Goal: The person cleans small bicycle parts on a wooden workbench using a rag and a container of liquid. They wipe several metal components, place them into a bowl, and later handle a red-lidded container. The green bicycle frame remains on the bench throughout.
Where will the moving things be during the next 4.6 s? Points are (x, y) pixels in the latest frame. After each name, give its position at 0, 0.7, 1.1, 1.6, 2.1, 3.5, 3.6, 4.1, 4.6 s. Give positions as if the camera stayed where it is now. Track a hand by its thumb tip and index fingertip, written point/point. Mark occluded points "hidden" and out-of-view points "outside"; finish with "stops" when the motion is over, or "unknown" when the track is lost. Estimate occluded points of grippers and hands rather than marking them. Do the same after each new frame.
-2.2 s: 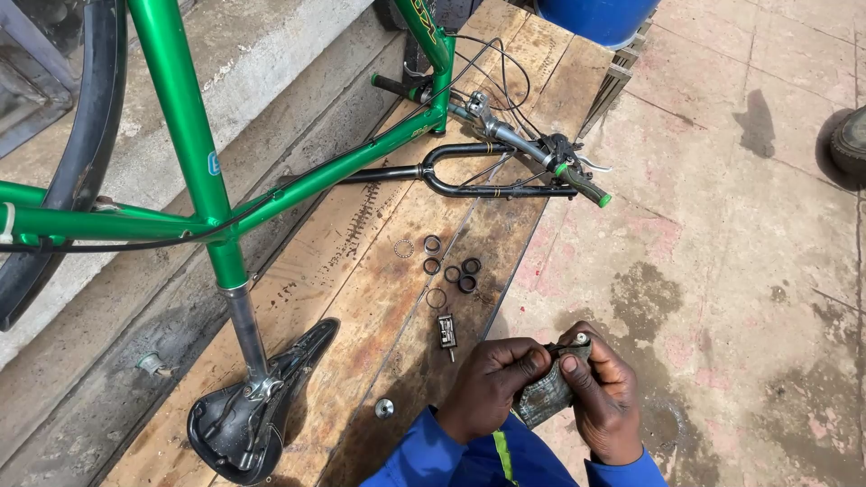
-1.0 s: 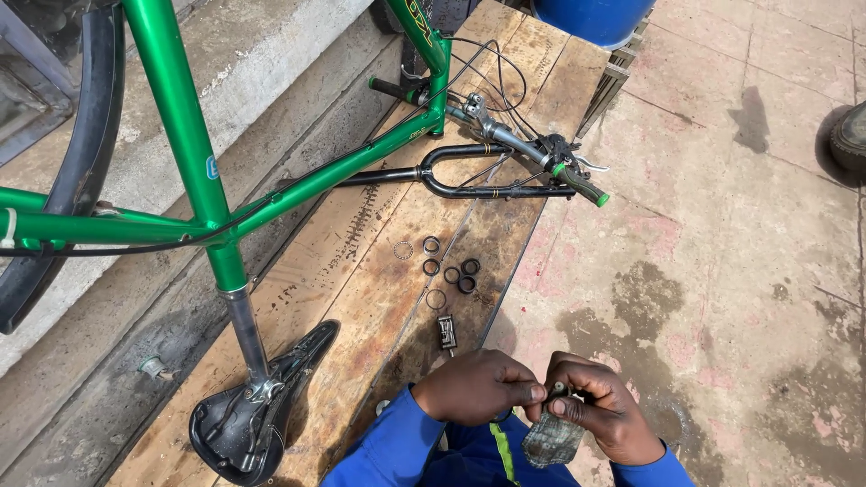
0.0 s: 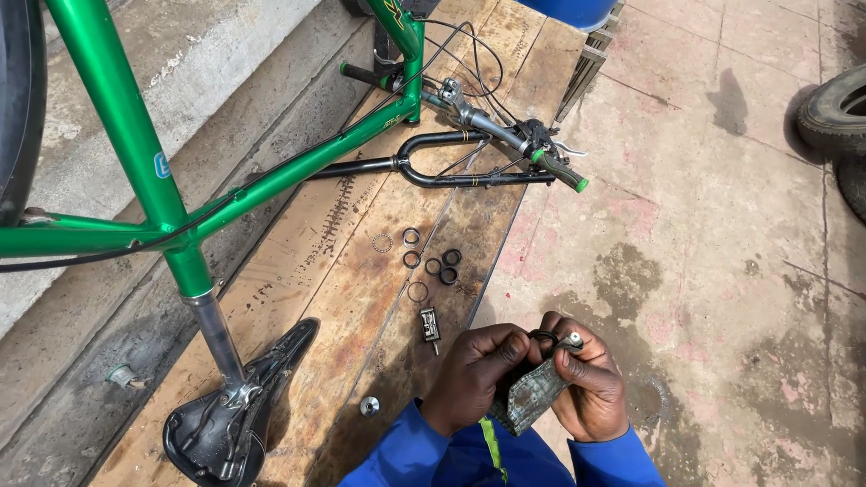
dirty grey rag: (533, 392) (540, 391) (539, 384) (533, 376) (549, 394) (532, 360) (533, 363) (546, 355) (524, 375)
black headset ring: (541, 340) (538, 340) (541, 338) (482, 327) (387, 290) stops
dark metal headset ring: hidden hidden hidden hidden hidden (538, 311) (539, 314) (521, 321) (529, 327)
left hand: (529, 341)/(535, 364) (529, 342)/(531, 369) (531, 337)/(546, 348) (472, 323)/(482, 344) (379, 291)/(380, 290) (515, 313)/(527, 306) (515, 316)/(530, 312) (508, 314)/(518, 302) (519, 319)/(525, 310)
right hand: (556, 352)/(562, 362) (550, 347)/(555, 362) (558, 346)/(545, 326) (551, 342)/(553, 351) (563, 364)/(565, 362) (547, 326)/(551, 337) (547, 330)/(551, 337) (581, 333)/(576, 328) (542, 352)/(544, 327)

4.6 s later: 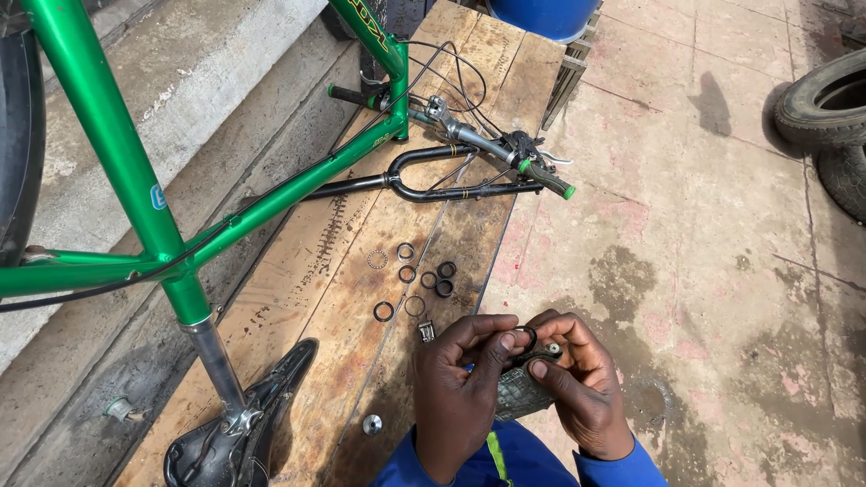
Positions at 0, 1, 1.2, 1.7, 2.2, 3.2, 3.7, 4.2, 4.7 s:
dirty grey rag: (521, 387) (519, 386) (517, 401) (520, 412) (527, 404) (523, 395) (530, 403) (542, 419) (526, 407)
left hand: (512, 333)/(518, 323) (506, 337)/(500, 321) (515, 342)/(511, 329) (502, 335)/(501, 322) (519, 344)/(526, 334) (508, 340)/(514, 328) (513, 343)/(522, 327) (517, 353)/(517, 321) (516, 346)/(531, 342)
right hand: (537, 363)/(538, 338) (574, 377)/(530, 372) (532, 358)/(556, 335) (534, 351)/(526, 354) (542, 342)/(549, 351) (541, 346)/(534, 354) (538, 347)/(539, 358) (525, 359)/(528, 369) (538, 341)/(538, 343)

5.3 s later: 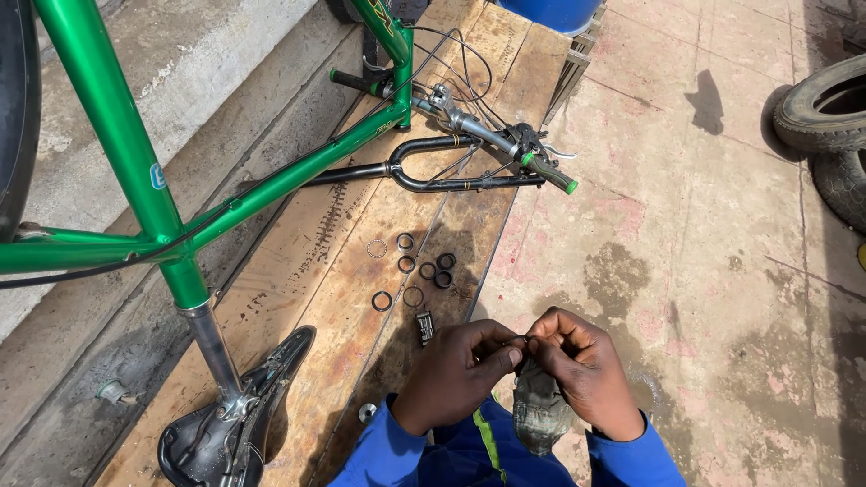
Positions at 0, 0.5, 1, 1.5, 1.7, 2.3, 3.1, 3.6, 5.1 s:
dirty grey rag: (539, 406) (526, 402) (527, 402) (531, 401) (537, 402) (568, 413) (544, 405) (544, 406) (390, 333)
dark metal headset ring: (522, 342) (518, 334) (518, 331) (440, 328) (415, 328) (359, 326) (383, 301) (388, 302) hidden
left hand: (521, 351)/(522, 352) (506, 330)/(521, 327) (520, 344)/(518, 324) (508, 344)/(523, 349) (513, 351)/(516, 367) (359, 325)/(364, 321) (382, 308)/(376, 286) (388, 314)/(384, 299) (345, 286)/(361, 287)
right hand: (532, 338)/(532, 348) (528, 336)/(526, 344) (531, 329)/(529, 337) (523, 337)/(521, 347) (516, 349)/(538, 366) (577, 352)/(575, 349) (548, 344)/(545, 344) (545, 347)/(541, 347) (446, 375)/(409, 355)

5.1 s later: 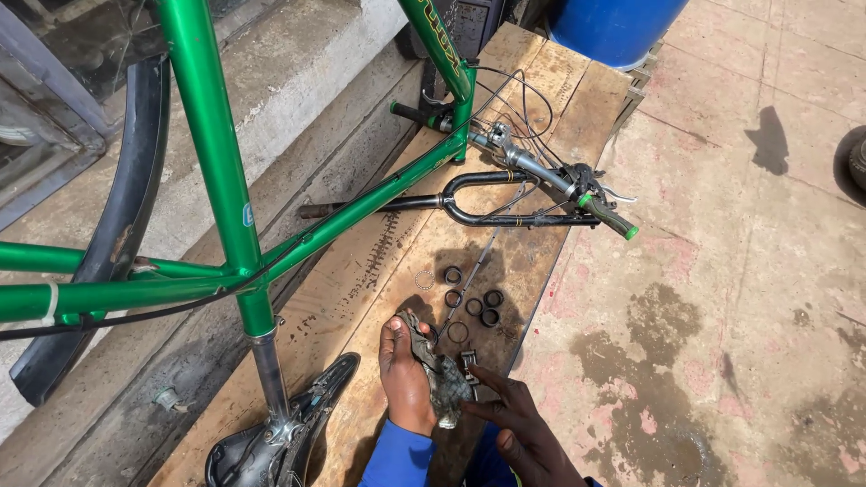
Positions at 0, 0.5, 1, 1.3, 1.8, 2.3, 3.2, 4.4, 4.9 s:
dirty grey rag: (441, 376) (440, 353) (451, 337) (440, 378) (428, 360) (548, 380) (534, 427) (493, 460) (531, 459)
left hand: (397, 321)/(412, 323) (431, 329)/(443, 316) (462, 330)/(475, 327) (428, 339)/(432, 330) (407, 318)/(434, 317) (555, 394)/(557, 356) (371, 336)/(385, 343) outside/(373, 473) unknown
right hand: (502, 433)/(460, 403) (473, 457)/(461, 351) (447, 442)/(459, 344) (538, 422)/(461, 368) (603, 363)/(510, 353) (543, 395)/(537, 408) (536, 417)/(563, 435) (490, 414)/(488, 418) (522, 408)/(519, 413)

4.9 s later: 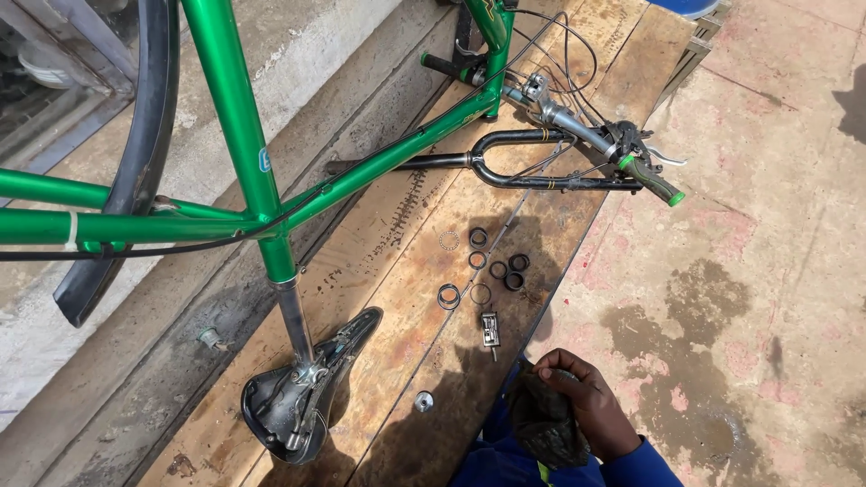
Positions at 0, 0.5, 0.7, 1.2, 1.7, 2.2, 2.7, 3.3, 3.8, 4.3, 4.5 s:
dirty grey rag: (544, 419) (551, 433) (554, 440) (552, 439) (535, 423) (466, 374) (464, 358) (459, 354) (458, 373) (436, 364) (430, 359)
greasy plastic tub: hidden hidden (339, 459) (424, 277) (421, 264) (405, 255) (402, 246) (393, 248) stops
right hand: (539, 370)/(536, 375) (546, 387)/(546, 394) (553, 390)/(552, 397) (559, 398)/(556, 405) (533, 386)/(533, 392) (477, 357)/(471, 353) (488, 359)/(496, 329) (468, 395)/(478, 342) (468, 368)/(468, 362) (480, 426)/(430, 374) (496, 406)/(462, 337)

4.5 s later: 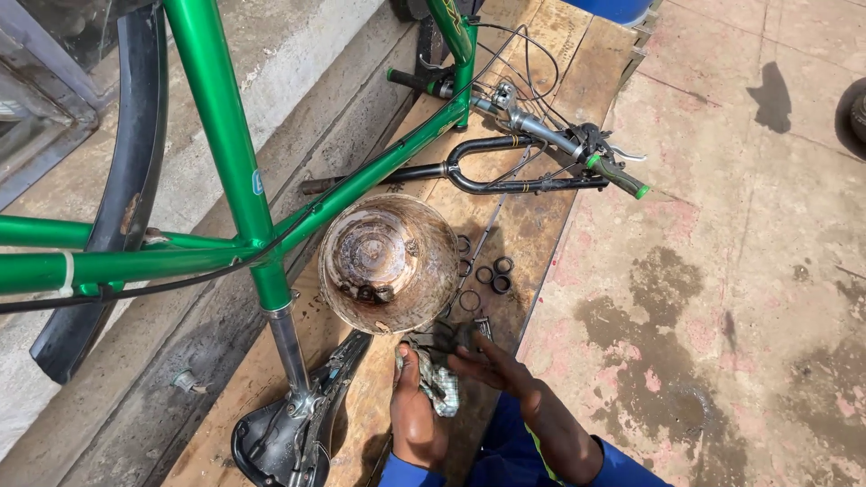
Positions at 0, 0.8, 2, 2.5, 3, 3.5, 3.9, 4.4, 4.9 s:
dirty grey rag: (437, 368) (451, 366) (423, 386) (398, 394) (402, 389) (392, 380) (388, 376) (400, 374) (406, 397)
round silver cap: (428, 414) (428, 414) (428, 414) (428, 414) (428, 414) (428, 414) (422, 397) hidden hidden
left hand: (422, 370)/(405, 338) (457, 402)/(440, 352) (390, 353)/(412, 351) (404, 393)/(405, 380) (388, 381)/(388, 372) (401, 399)/(405, 385) (413, 398)/(418, 390) (396, 386)/(407, 383) (373, 393)/(372, 392)
right hand: (520, 405)/(470, 341) (466, 424)/(464, 401) (527, 376)/(462, 352) (489, 430)/(485, 404) (497, 411)/(521, 421) (446, 425)/(453, 404) (431, 419)/(437, 407) (428, 401)/(425, 355) (427, 404)/(423, 374)

